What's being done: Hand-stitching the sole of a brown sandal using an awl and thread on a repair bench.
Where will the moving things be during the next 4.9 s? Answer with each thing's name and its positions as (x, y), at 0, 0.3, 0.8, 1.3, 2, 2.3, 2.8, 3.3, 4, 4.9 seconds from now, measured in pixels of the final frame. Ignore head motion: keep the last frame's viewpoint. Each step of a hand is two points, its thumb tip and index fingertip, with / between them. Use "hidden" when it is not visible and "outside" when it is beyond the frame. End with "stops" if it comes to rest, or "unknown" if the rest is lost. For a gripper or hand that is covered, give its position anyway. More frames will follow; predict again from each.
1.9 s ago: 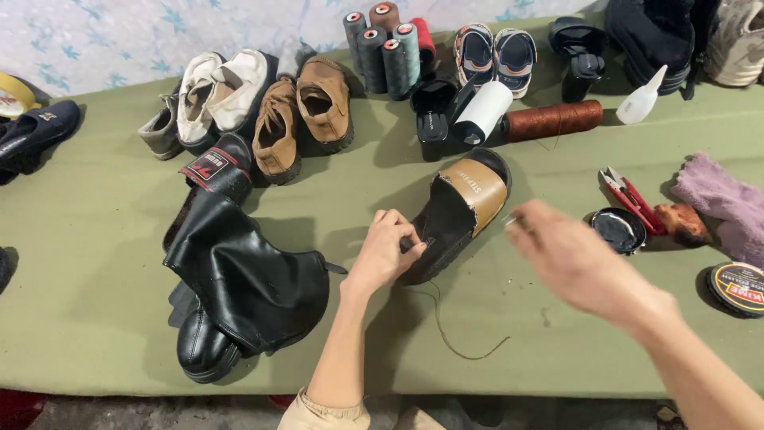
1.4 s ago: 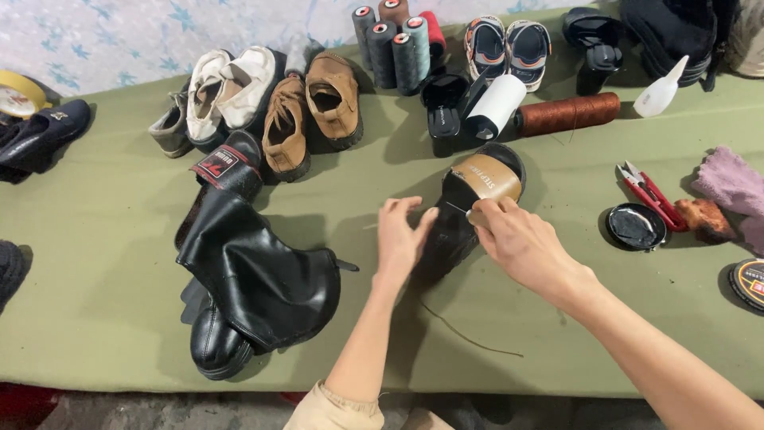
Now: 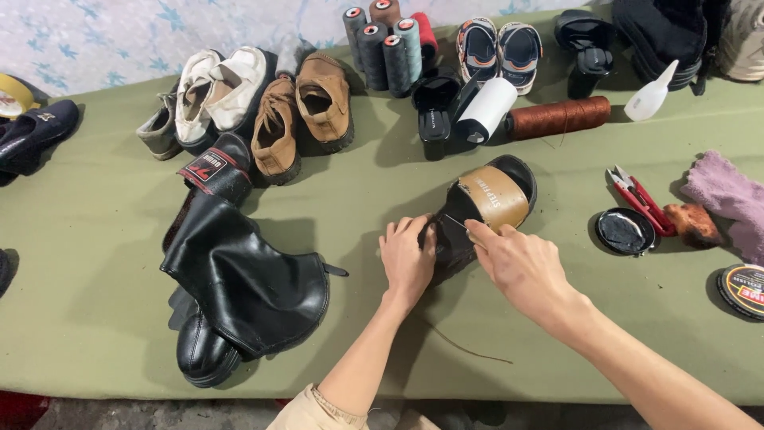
wooden-handled stitching awl: (475, 232) (475, 231) (475, 230) (478, 231) (479, 238) (479, 237) (478, 237) (474, 233) (490, 249) (501, 262)
left hand: (430, 227)/(431, 219) (429, 228)/(430, 220) (427, 229)/(431, 220) (422, 228)/(429, 221) (443, 235)/(432, 222) (435, 230)/(431, 223) (434, 231)/(431, 224) (431, 230)/(431, 225) (439, 235)/(439, 222) (445, 232)/(451, 226)
right hand: (484, 247)/(474, 230) (483, 247)/(476, 228) (484, 245)/(475, 228) (486, 247)/(476, 221) (484, 250)/(475, 234) (486, 247)/(474, 231) (484, 245)/(473, 229) (479, 241)/(472, 227) (493, 261)/(484, 240) (504, 279)/(498, 252)

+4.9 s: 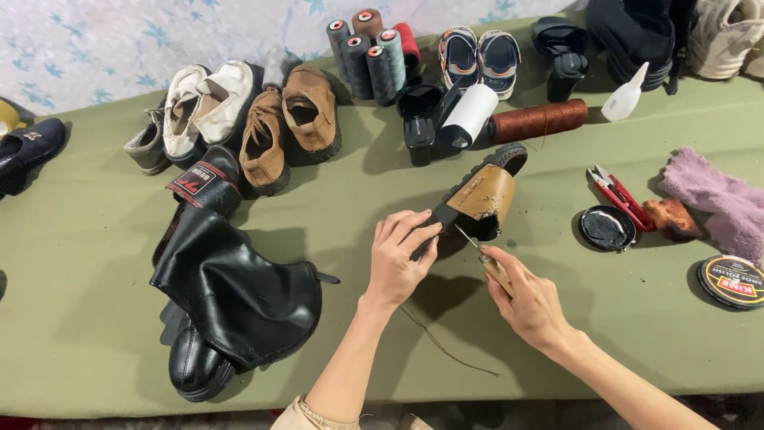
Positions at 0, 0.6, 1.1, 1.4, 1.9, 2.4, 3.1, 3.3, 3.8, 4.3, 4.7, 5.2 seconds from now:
black slide sandal with tan strap: (468, 209) (473, 212) (476, 216) (463, 220) (460, 231) stops
wooden-handled stitching awl: (489, 263) (494, 266) (493, 267) (474, 253) (468, 245) (468, 246) (468, 244) (468, 244) (467, 244) (464, 243) (461, 241) (463, 235)
left hand: (433, 235)/(439, 229) (436, 239)/(443, 233) (437, 241)/(440, 223) (423, 236)/(425, 218) (425, 241)/(430, 227) (438, 240)/(430, 228) stops
right hand: (493, 279)/(486, 253) (495, 282)/(489, 253) (496, 282)/(490, 254) (473, 263)/(468, 245) (472, 253)/(466, 242) (469, 251)/(466, 245) (470, 248)/(465, 241) (470, 249)/(465, 241) (470, 250)/(467, 244) (464, 251)/(465, 248) (463, 247)/(468, 252) (461, 236)/(457, 235)

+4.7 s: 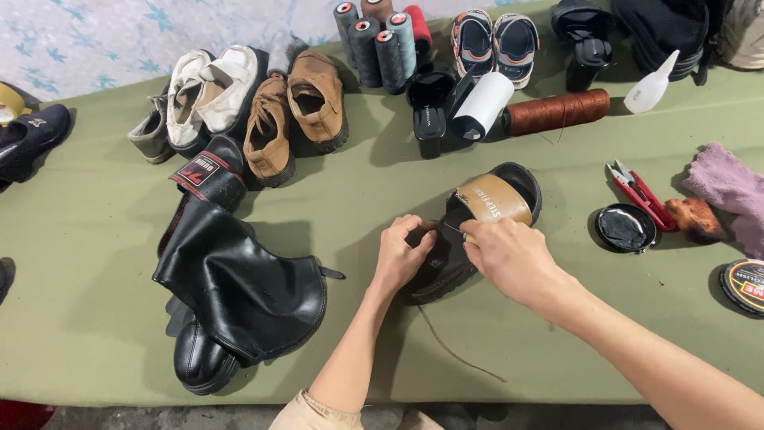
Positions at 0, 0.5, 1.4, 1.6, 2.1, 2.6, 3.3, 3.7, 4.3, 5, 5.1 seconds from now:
black slide sandal with tan strap: (470, 228) (469, 226) (467, 224) (467, 224) (466, 225) (465, 221) (473, 220) (472, 218) (475, 224) (489, 213) (493, 209)
wooden-handled stitching awl: (470, 239) (472, 233) (471, 227) (472, 228) (474, 227) (471, 232) (483, 241) (495, 260) (501, 265) (503, 261) (500, 258)
left hand: (434, 234)/(435, 231) (433, 233)/(434, 229) (433, 233)/(434, 228) (432, 233)/(434, 229) (433, 233)/(433, 231) (432, 232)/(432, 232) (436, 228)/(433, 227) (440, 237)/(442, 238) (421, 252)/(434, 245) (452, 244)/(445, 231) (451, 244)/(442, 236)
right hand: (472, 246)/(477, 250) (471, 235)/(466, 233) (468, 233)/(461, 226) (469, 233)/(461, 226) (470, 233)/(464, 228) (469, 240)/(468, 232) (481, 251)/(471, 232) (491, 270)/(501, 251) (503, 279)/(521, 266) (500, 274)/(506, 260) (501, 274)/(499, 258)

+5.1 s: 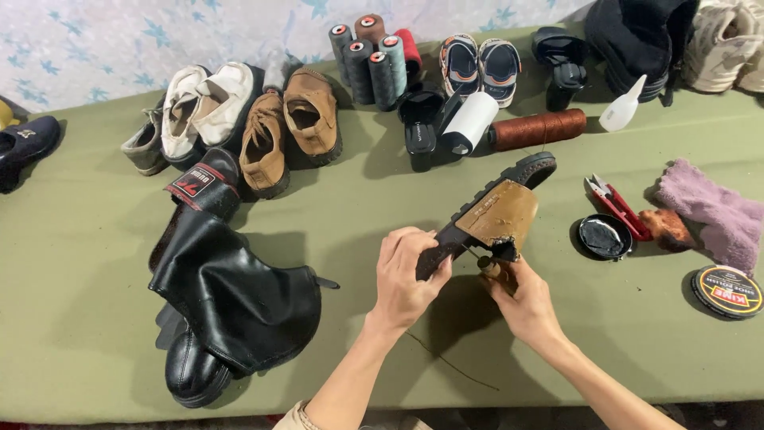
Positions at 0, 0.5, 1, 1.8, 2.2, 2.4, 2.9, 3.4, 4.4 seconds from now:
black slide sandal with tan strap: (485, 219) (471, 210) (462, 205) (458, 207) (467, 225) (466, 235) (463, 245) stops
wooden-handled stitching awl: (491, 268) (471, 249) (476, 247) (479, 255) (479, 265) (480, 276) (475, 275) stops
left hand: (445, 253)/(436, 245) (437, 248)/(421, 245) (428, 243)/(415, 237) (421, 238)/(417, 230) (431, 244)/(427, 233) (432, 250)/(429, 243) (432, 255)/(430, 251) (432, 254)/(429, 244) (433, 256)/(432, 252)
right hand: (492, 282)/(490, 267) (463, 256)/(464, 250) (473, 256)/(476, 237) (478, 265)/(489, 252) (490, 253)/(488, 284) (489, 265)/(481, 295) (471, 286)/(490, 286) (474, 262)/(464, 292) (468, 283)/(494, 285)

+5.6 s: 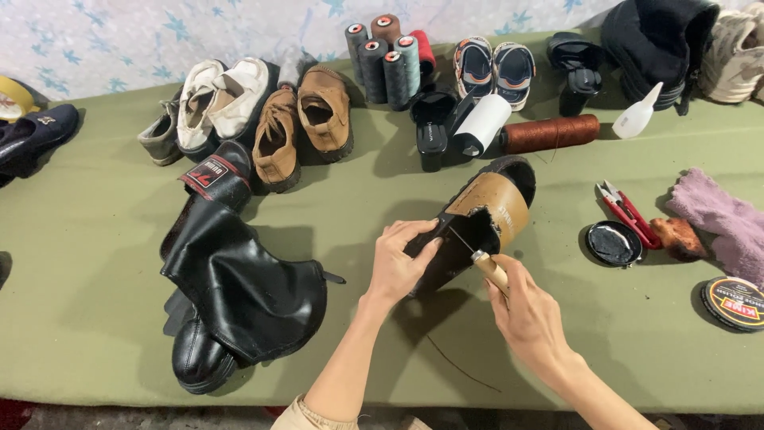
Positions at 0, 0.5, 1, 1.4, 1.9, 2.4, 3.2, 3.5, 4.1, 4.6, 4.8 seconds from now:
wooden-handled stitching awl: (488, 265) (475, 251) (464, 247) (462, 246) (470, 249) (470, 254) (482, 262) stops
length of brown thread: (455, 365) (455, 365) (444, 355) (437, 352) (430, 338) (419, 294) (472, 248) (474, 256) (508, 221) (518, 252) (517, 259)
left hand: (439, 242)/(437, 227) (431, 255)/(432, 223) (398, 232)/(404, 230) (399, 268)/(390, 245) (390, 252)/(392, 258) (419, 234)/(421, 231) (411, 219)/(413, 210) (426, 237)/(414, 224) (437, 236)/(434, 229) (439, 224)/(437, 232) (438, 228)/(438, 231)
right hand: (495, 286)/(496, 265) (478, 264)/(479, 249) (467, 256)/(471, 245) (464, 248)/(472, 240) (465, 248)/(473, 240) (468, 268)/(470, 243) (487, 229)/(487, 237) (485, 256)/(497, 264) (515, 200)/(497, 210) (540, 240)/(527, 266) (537, 260)/(554, 282)

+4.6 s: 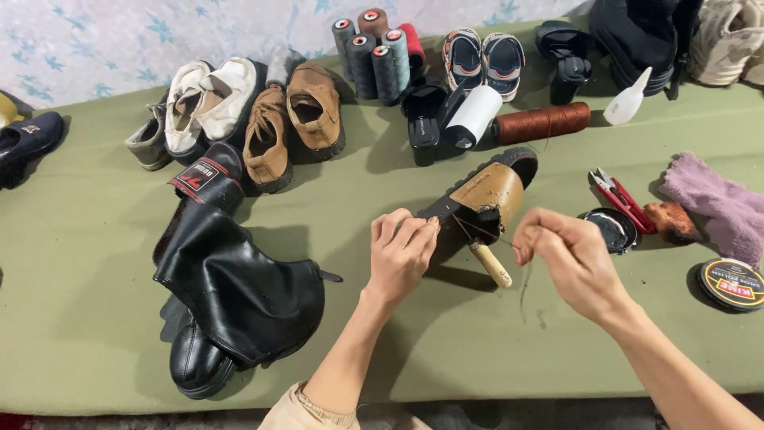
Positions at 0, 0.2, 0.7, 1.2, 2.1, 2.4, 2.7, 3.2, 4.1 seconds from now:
length of brown thread: (513, 245) (512, 251) (510, 239) (519, 196) (429, 249) (417, 276) (409, 312) (446, 222) (450, 228)
left hand: (433, 219)/(432, 227) (432, 224)/(433, 227) (424, 229)/(425, 233) (426, 230)/(424, 234) (441, 232)/(442, 223) (449, 245)/(445, 229) (431, 223)/(439, 226) (437, 222)/(435, 224) (433, 229)/(432, 233)
right hand: (535, 231)/(523, 258) (532, 252)/(551, 272) (541, 237)/(553, 260) (560, 178)/(537, 198) (446, 238)/(435, 256) (422, 262)/(411, 271) (460, 265)/(432, 252) (476, 262)/(474, 244) (477, 271)/(474, 250)

